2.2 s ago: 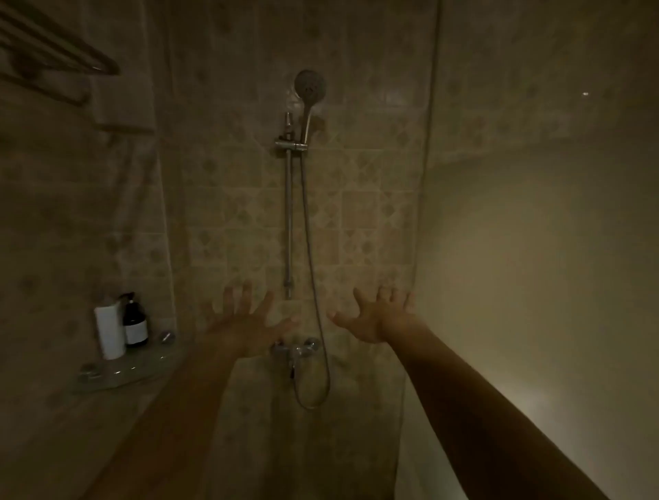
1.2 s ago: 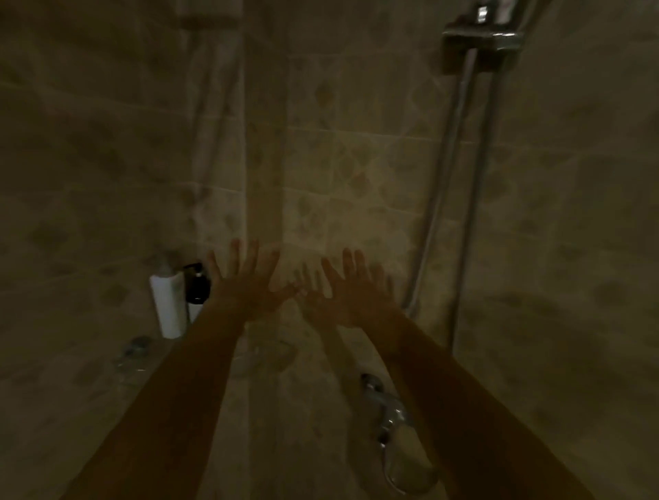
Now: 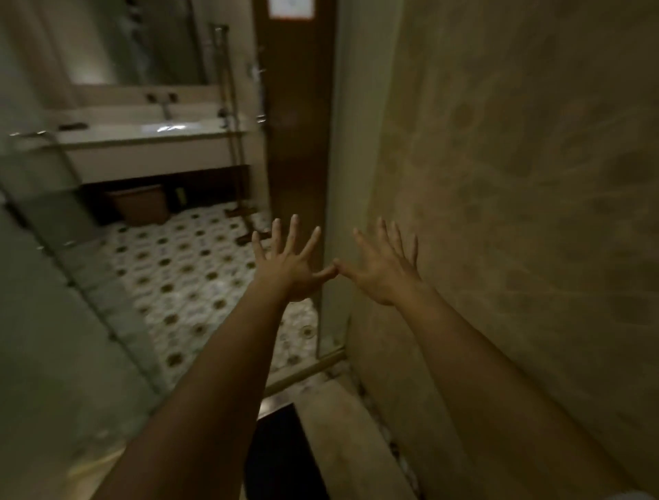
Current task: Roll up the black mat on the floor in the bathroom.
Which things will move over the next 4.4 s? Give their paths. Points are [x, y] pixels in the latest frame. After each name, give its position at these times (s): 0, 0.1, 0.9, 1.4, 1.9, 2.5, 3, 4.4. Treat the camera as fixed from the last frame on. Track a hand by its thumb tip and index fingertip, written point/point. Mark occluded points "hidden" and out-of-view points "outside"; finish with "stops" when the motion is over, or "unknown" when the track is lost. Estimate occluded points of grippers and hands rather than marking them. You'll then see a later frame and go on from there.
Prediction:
black mat: [283, 459] [283, 459] [283, 459] [283, 459] [246, 466] [249, 472] [245, 464] [247, 466]
left hand: [339, 264]/[315, 226] [287, 272]/[263, 237] [211, 409]/[190, 398] [230, 456]/[216, 444] [219, 458]/[221, 456] [223, 471]/[221, 469] [220, 455]/[219, 449] [223, 457]/[223, 450]
right hand: [333, 261]/[355, 227] [286, 268]/[307, 234] [230, 396]/[240, 377] [255, 445]/[255, 425] [257, 431]/[257, 432] [260, 443]/[258, 437] [260, 431]/[256, 426] [264, 436]/[257, 433]

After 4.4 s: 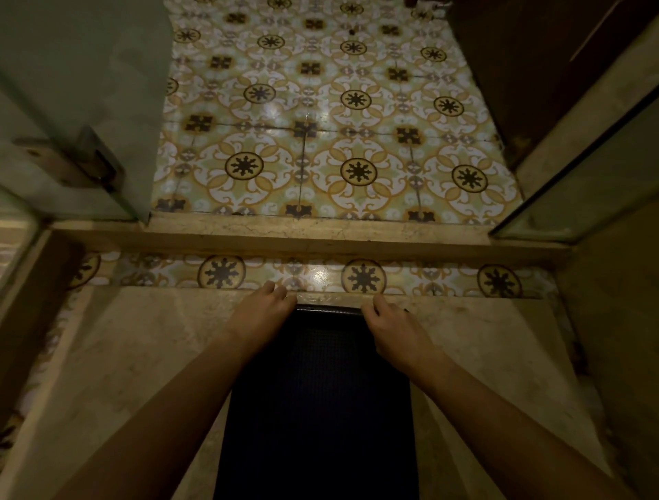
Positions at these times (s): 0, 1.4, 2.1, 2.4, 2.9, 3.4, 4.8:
black mat: [321, 404] [320, 425] [322, 414] [321, 399] [321, 406] [319, 443] [317, 489]
left hand: [279, 313]/[288, 299] [275, 342]/[283, 328] [269, 352]/[278, 340] [266, 344]/[273, 339] [262, 354]/[274, 343] [266, 364]/[274, 353] [267, 389]/[284, 372]
right hand: [383, 333]/[370, 316] [382, 354]/[372, 336] [383, 360]/[374, 345] [384, 366]/[378, 351] [384, 369]/[375, 355] [385, 376]/[377, 367] [387, 411]/[376, 382]

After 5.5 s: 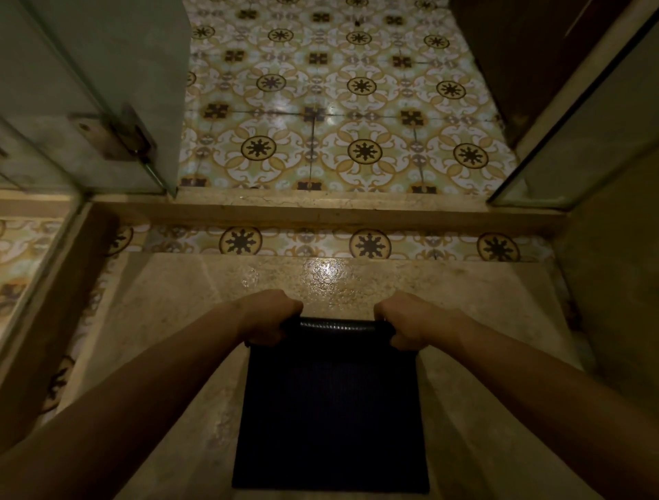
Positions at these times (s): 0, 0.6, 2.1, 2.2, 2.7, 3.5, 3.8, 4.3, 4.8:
black mat: [333, 402] [343, 345] [343, 354] [344, 355] [344, 359] [343, 362] [343, 363] [344, 367] [344, 371]
left hand: [285, 326]/[293, 315] [294, 295]/[300, 273] [288, 313]/[296, 301] [289, 319]/[298, 300] [288, 323]/[300, 306] [288, 338]/[296, 314] [282, 338]/[295, 317] [286, 347]/[301, 317] [286, 357]/[301, 328]
right hand: [391, 336]/[382, 321] [397, 294]/[388, 278] [405, 312]/[391, 294] [403, 322]/[389, 297] [404, 331]/[390, 304] [406, 334]/[393, 310] [407, 332]/[394, 313] [406, 344]/[389, 318] [404, 357]/[394, 329]

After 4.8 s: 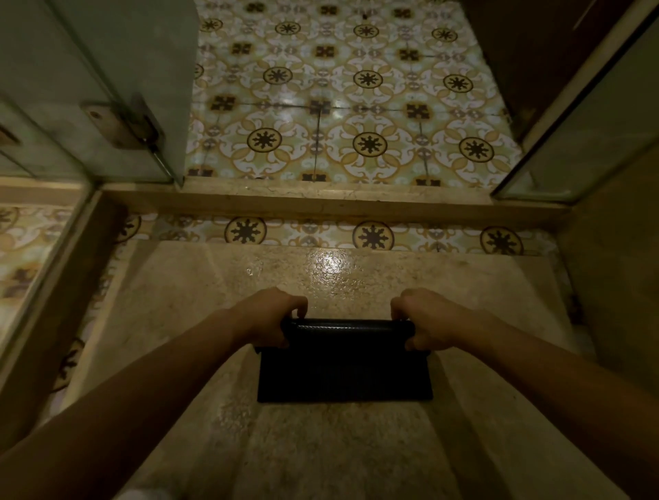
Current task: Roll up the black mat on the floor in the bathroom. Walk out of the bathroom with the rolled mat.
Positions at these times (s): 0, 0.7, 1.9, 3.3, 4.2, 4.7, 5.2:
black mat: [345, 358] [344, 365] [345, 411] hidden hidden hidden outside
left hand: [288, 342]/[303, 315] [283, 358]/[294, 331] [298, 438]/[300, 382] unknown
right hand: [405, 345]/[394, 318] [413, 368]/[391, 331] [404, 445]/[396, 392] unknown

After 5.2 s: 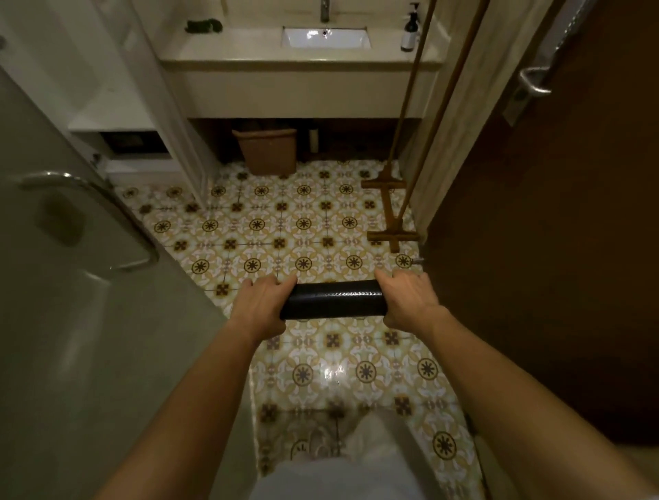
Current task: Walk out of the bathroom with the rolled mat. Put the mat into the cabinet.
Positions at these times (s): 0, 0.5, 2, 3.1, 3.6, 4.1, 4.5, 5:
black mat: [334, 299] [313, 224] [161, 125] [30, 92] [17, 61] [27, 25] [45, 21] [105, 59]
left hand: [283, 318]/[293, 282] [274, 244]/[278, 217] [140, 150]/[134, 133] [2, 106]/outside outside outside [7, 15]/[17, 28] [82, 56]/[86, 62]
right hand: [386, 318]/[380, 285] [357, 229]/[348, 203] [193, 114]/[182, 105] [66, 89]/[57, 81] [57, 66]/[52, 58] [59, 32]/[65, 32] [76, 15]/[84, 21] [128, 57]/[132, 60]

